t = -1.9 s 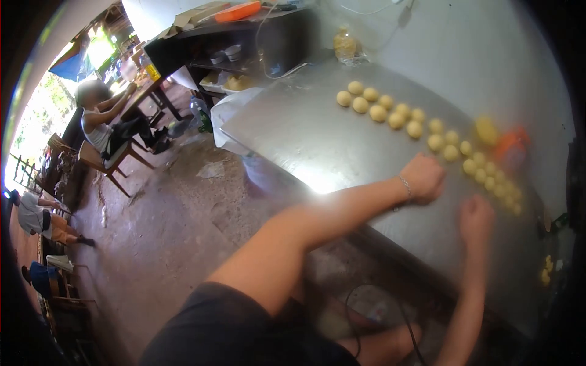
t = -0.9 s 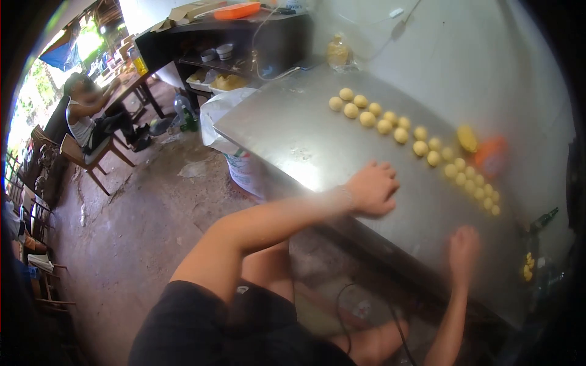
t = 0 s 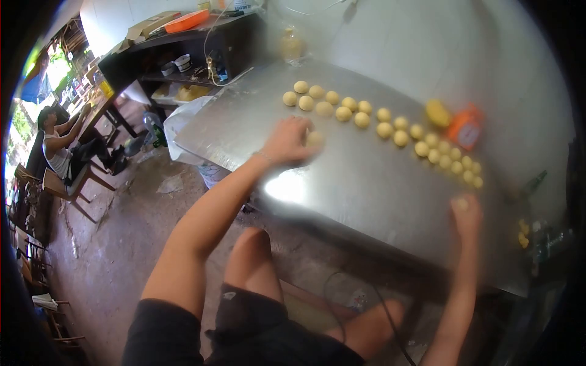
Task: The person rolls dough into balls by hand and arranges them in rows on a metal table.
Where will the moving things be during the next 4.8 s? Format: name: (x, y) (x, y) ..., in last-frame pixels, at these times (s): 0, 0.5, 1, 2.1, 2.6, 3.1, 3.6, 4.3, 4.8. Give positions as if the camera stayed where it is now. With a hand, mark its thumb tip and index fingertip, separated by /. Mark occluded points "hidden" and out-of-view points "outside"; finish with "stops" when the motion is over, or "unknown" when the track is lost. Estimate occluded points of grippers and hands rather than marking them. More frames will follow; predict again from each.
round yellow dough ball: (314, 139) (290, 108) (266, 96) (290, 101) stops
round yellow dough ball: (461, 203) (465, 202) (481, 191) stops
left hand: (319, 148)/(311, 134) (295, 111)/(287, 109) (274, 98)/(264, 94) (440, 134)/(443, 123) (476, 173)/(479, 162) (301, 175)/(306, 153) (208, 266)/(203, 255) (217, 278)/(212, 274) (230, 288)/(222, 283)
right hand: (455, 203)/(464, 198) (460, 204)/(469, 199) (479, 191)/(487, 190) (485, 192)/(491, 187) (487, 194)/(492, 190) (485, 194)/(492, 192) (470, 223)/(480, 216) (375, 323)/(371, 315) (368, 336)/(361, 333)

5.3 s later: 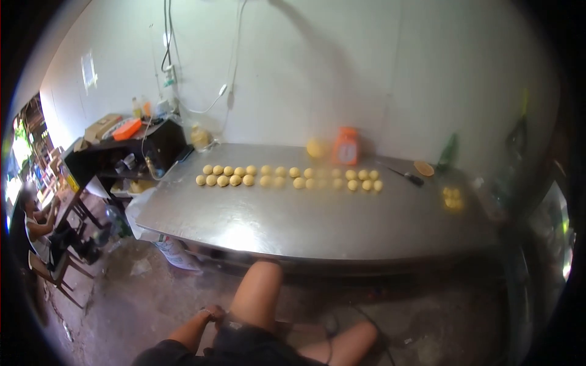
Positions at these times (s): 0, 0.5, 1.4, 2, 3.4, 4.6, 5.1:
left hand: (221, 320)/(221, 316) (206, 324)/(205, 325) (127, 227)/(123, 223) (186, 210)/(184, 206) (194, 214)/(189, 211) (229, 206)/(220, 201) (232, 210)/(226, 202)
right hand: (316, 334)/(312, 337) (325, 343)/(324, 347) (391, 270)/(403, 267) (391, 228)/(406, 223) (443, 198)/(456, 193) (451, 194)/(457, 189) (437, 202)/(447, 197)

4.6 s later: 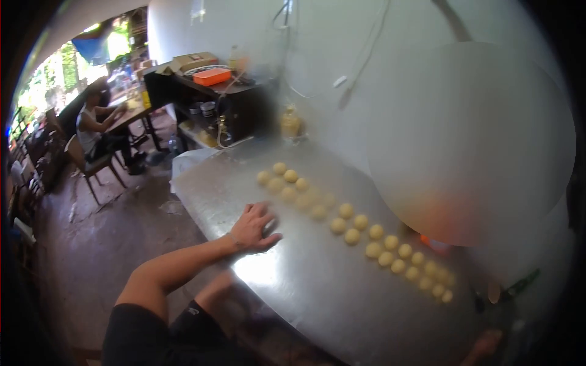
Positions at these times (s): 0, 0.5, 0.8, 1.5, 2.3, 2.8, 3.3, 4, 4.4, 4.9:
rough yellow dough piece: hidden hidden hidden (463, 335) (323, 297) (330, 299) (298, 272) hidden hidden hidden
left hand: (278, 235)/(272, 221) (279, 241)/(277, 227) (276, 238)/(274, 224) (271, 236)/(269, 222) (303, 305)/(310, 276) (323, 304)/(341, 288) (300, 278)/(303, 268) (269, 221)/(264, 214) (267, 197)/(268, 191) (236, 209)/(235, 200)
right hand: (493, 332)/(501, 330) (479, 337)/(489, 336) (485, 333)/(493, 333) (461, 333)/(466, 336) (319, 305)/(352, 295) (330, 307)/(343, 300) (355, 325)/(360, 323) (396, 337)/(410, 336) (432, 325)/(437, 326) (427, 350)/(434, 350)

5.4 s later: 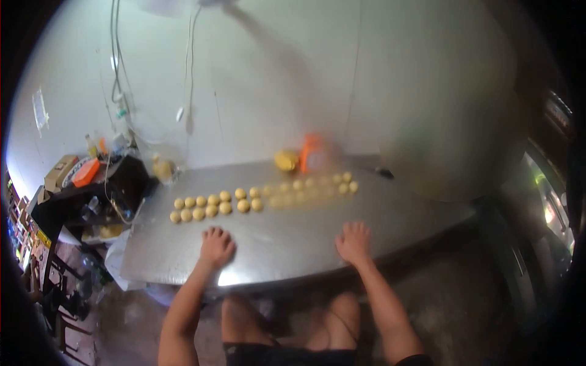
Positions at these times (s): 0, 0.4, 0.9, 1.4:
left hand: (234, 244)/(227, 239) (242, 222)/(239, 222) (203, 228)/(198, 224) (202, 262)/(197, 253)
right hand: (339, 237)/(347, 228) (329, 206)/(335, 202) (361, 206)/(365, 205) (370, 227)/(371, 226)

